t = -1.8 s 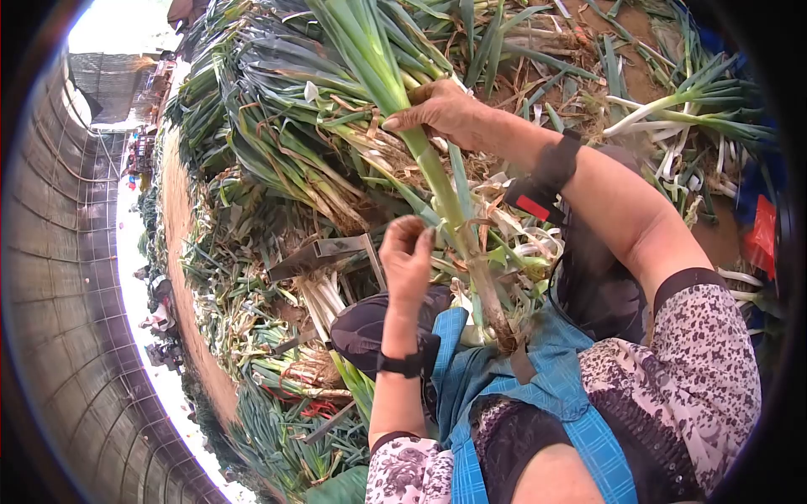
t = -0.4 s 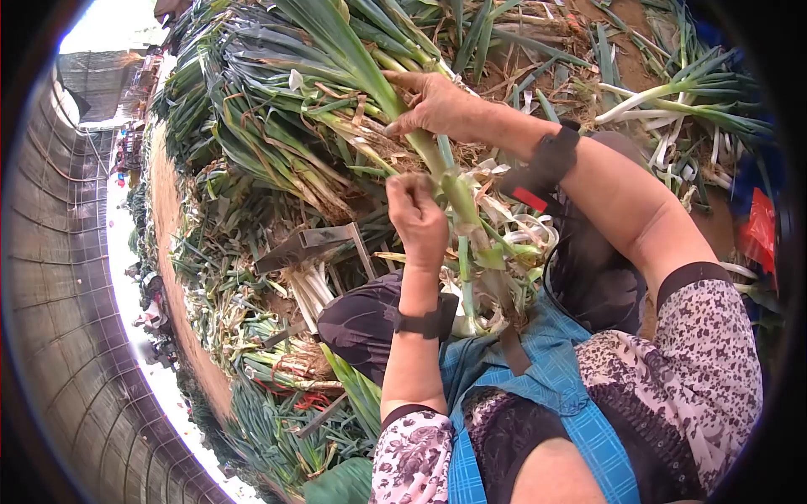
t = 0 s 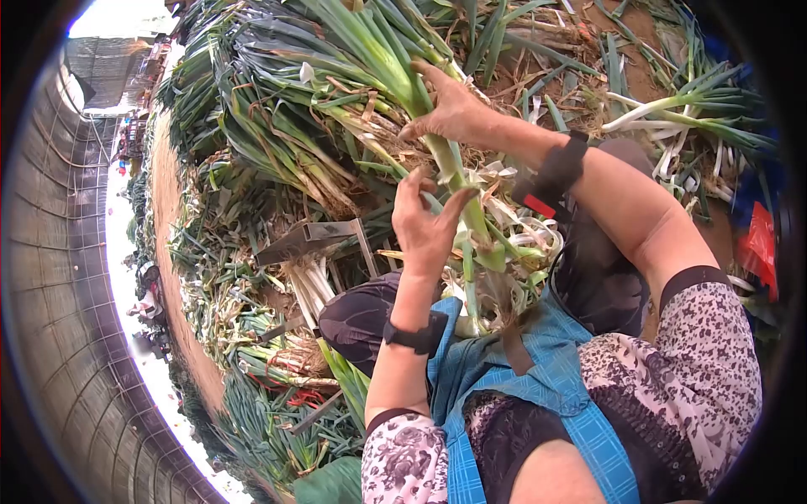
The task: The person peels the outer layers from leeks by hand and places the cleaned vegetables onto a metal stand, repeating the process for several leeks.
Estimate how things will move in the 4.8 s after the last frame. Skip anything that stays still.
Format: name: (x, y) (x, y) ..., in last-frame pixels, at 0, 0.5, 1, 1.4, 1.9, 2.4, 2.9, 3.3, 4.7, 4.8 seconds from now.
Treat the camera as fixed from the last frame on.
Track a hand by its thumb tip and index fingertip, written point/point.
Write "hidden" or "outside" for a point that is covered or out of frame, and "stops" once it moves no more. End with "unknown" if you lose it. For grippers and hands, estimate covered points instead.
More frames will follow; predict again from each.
large leek with long green leaves: (444, 154) (453, 159) (463, 153) (480, 114) (521, 127) (539, 126) (547, 108) (580, 99) (508, 77) (452, 105)
left hand: (461, 193)/(440, 182) (492, 252)/(490, 248) (489, 248)/(495, 238) (496, 212)/(486, 191) (496, 259)/(490, 261) (518, 228)/(545, 226) (524, 267)/(511, 267) (473, 362)/(463, 372) (416, 263)/(363, 224) (391, 203)/(335, 163)
right hand: (401, 131)/(410, 67) (402, 125)/(412, 99) (416, 93)/(435, 72) (457, 30)/(459, 34) (502, 0)/(497, 14) (529, 2)/(531, 18) (552, 9)/(550, 19) (597, 26)/(588, 29) (486, 10)/(490, 1) (406, 101)/(407, 66)

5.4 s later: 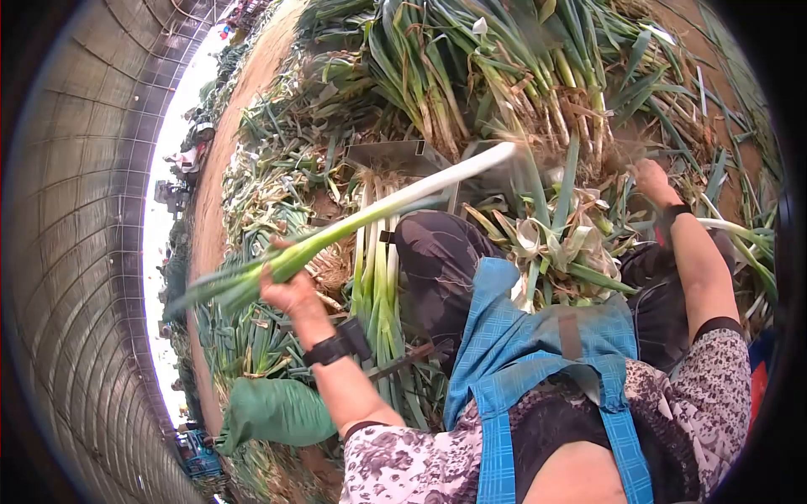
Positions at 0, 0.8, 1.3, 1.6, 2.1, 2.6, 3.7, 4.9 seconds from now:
large leek with long green leaves: (353, 223) (366, 282) stops
thick leek with blue-green leaves: hidden (532, 71) (534, 100) (549, 167) (542, 176) (556, 168) (593, 145) (584, 142)
left hand: (265, 265)/(270, 247) (363, 188)/(369, 179) (515, 113)/(516, 114) (534, 148)/(542, 153) (544, 138)/(545, 142) (552, 122)/(558, 123) (573, 170)/(566, 172) (590, 137)/(590, 140)
right hand: (626, 169)/(635, 171) (562, 136)/(567, 125) (561, 198)/(572, 188) (555, 249)/(565, 251) (556, 179)/(554, 190) (566, 131)/(564, 143) (602, 96)/(602, 96) (601, 100)/(593, 86)

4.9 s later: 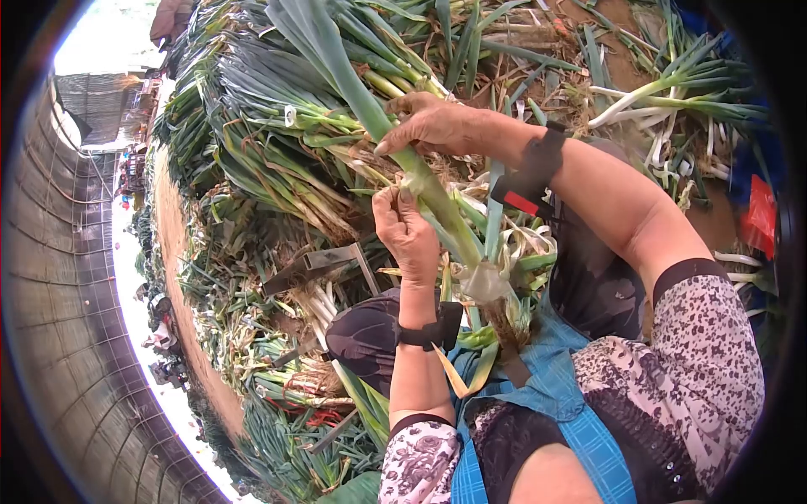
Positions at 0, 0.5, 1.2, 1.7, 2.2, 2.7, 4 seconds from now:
thick leek with blue-green leaves: (419, 174) (422, 167) (459, 123) (428, 147) (449, 145) (528, 94) (527, 84)
left hand: (402, 191)/(405, 193) (459, 275)/(449, 266) (480, 300)/(483, 293) (453, 206)/(441, 201) (435, 224)/(433, 216) (478, 314)/(473, 311) (449, 275)/(415, 242)
right hand: (382, 151)/(380, 124) (371, 145)/(382, 118) (417, 52)/(418, 39) (393, 106)/(402, 45) (419, 64)/(427, 24) outside (563, 2)/(560, 4)

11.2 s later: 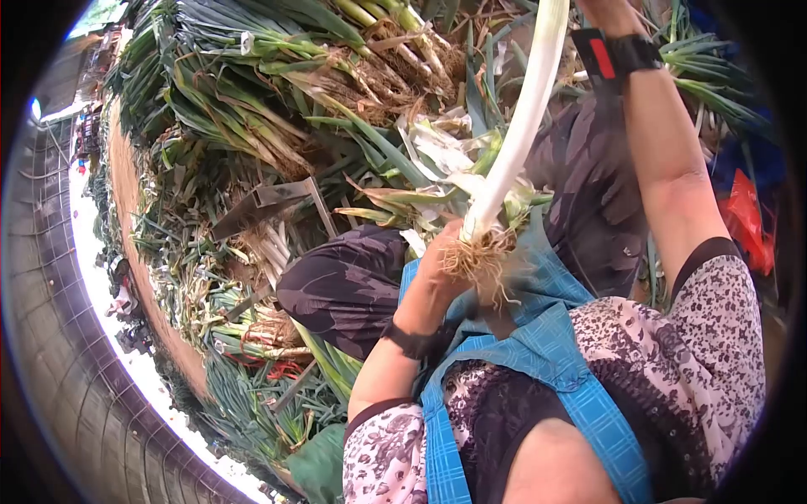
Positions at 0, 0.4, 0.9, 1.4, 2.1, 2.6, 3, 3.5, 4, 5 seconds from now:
thick leek with blue-green leaves: hidden (513, 17) (525, 19) (520, 26) (532, 39) (513, 20) (544, 32) outside (289, 202) (306, 326)

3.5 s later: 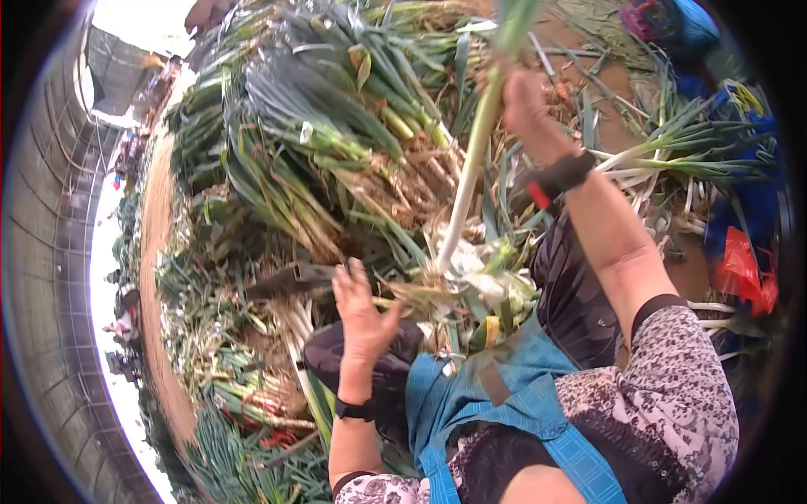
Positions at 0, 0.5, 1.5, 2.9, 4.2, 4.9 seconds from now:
thick leek with blue-green leaves: (482, 126) (323, 282) (314, 398) stops
thin leek with a white curled tip: (344, 154) (344, 154) (344, 154) (344, 154) (344, 154) (329, 177)
left hand: (402, 302)/(360, 259) (241, 311)/(247, 295) (184, 402)/(162, 377) (154, 348)/(141, 313) (158, 280)/(153, 250) (346, 226)/(353, 225)
right hand: (492, 58)/(491, 49) (445, 263)/(430, 257) (404, 195)/(399, 183) (460, 185)/(459, 182) (444, 219)/(444, 218) (406, 215)/(406, 212)

